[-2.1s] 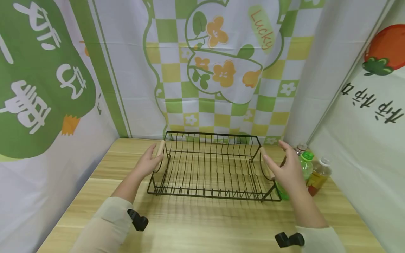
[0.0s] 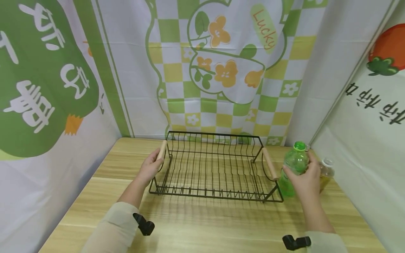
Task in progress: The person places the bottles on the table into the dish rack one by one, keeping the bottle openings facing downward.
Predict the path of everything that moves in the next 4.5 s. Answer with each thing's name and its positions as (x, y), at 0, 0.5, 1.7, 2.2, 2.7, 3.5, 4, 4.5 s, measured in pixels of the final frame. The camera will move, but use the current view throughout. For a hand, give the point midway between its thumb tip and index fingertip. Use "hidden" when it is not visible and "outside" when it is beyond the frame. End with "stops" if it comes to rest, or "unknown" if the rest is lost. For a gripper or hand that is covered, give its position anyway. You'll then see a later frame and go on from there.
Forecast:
green plastic bottle: (294, 169) (283, 149) (247, 147) (233, 156) (227, 160) (223, 153) (218, 141) (220, 138)
left hand: (165, 152) (165, 152) (176, 146) (204, 148) (215, 154) (209, 152) (201, 145) (202, 145)
right hand: (298, 157) (284, 142) (236, 144) (221, 154) (215, 160) (220, 155) (226, 151) (223, 148)

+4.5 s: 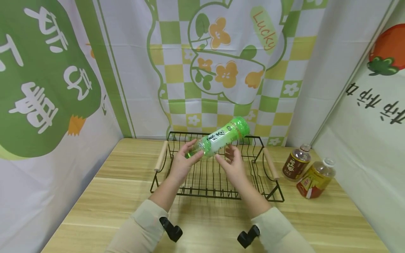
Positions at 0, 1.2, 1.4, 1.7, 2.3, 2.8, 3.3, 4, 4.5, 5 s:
green plastic bottle: (220, 138) (214, 134) (211, 134) (207, 134) (198, 136) (194, 138) (194, 139) stops
left hand: (203, 145) (191, 147) (175, 145) (167, 149) (166, 150) unknown
right hand: (224, 148) (219, 141) (216, 141) (211, 140) (202, 141) (198, 142) (198, 144) (198, 144) (198, 142) (210, 142)

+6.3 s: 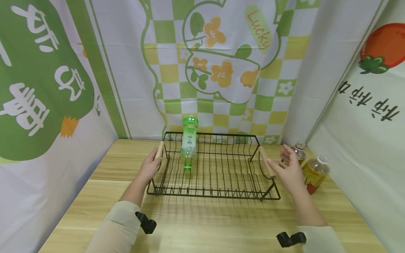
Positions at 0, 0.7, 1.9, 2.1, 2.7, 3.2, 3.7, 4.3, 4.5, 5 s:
bottle with yellow and red label: (313, 175) (313, 175) (311, 175) (310, 176) (309, 175) (302, 163) (292, 152) (276, 146) (269, 145) (250, 143)
right hand: (279, 150) (321, 164) (321, 167) (320, 168) (318, 165) (309, 153) (296, 141) (276, 133) (270, 132) (250, 134)

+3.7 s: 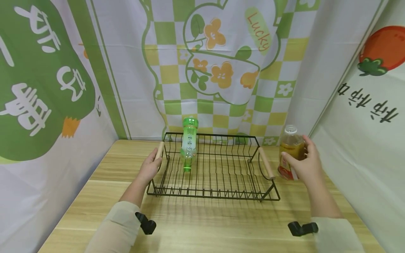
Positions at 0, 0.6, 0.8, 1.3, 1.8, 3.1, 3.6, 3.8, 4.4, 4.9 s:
bottle with yellow and red label: (292, 153) (275, 147) (269, 146) (250, 144) (231, 155) (219, 163) (216, 157) (213, 152) (211, 141) (215, 142)
right hand: (296, 142) (276, 134) (269, 133) (250, 135) (230, 148) (215, 162) (221, 154) (227, 150) (230, 152) (227, 148)

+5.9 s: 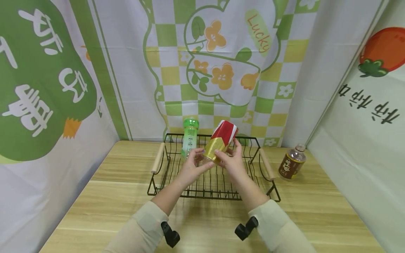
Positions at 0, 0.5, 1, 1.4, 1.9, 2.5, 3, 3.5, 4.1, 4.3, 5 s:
left hand: (210, 155) (179, 147) (163, 150) stops
right hand: (228, 143) (230, 140) (224, 141) (223, 142) (221, 144) (221, 145) (220, 145) (226, 142) (252, 139) (263, 139) (295, 145)

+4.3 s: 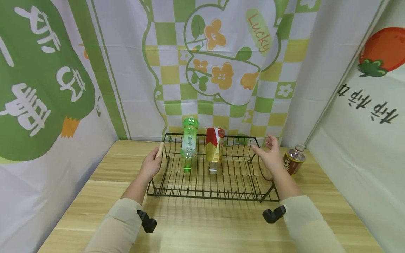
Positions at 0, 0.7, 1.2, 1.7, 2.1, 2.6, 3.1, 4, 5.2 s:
bottle with brown label: (293, 161) (293, 161) (291, 162) (291, 162) (291, 162) (291, 162) (291, 156) (274, 139) (238, 156)
right hand: (263, 139) (295, 145) (301, 154) (299, 155) (298, 155) (298, 154) (298, 146) (281, 131) (238, 150)

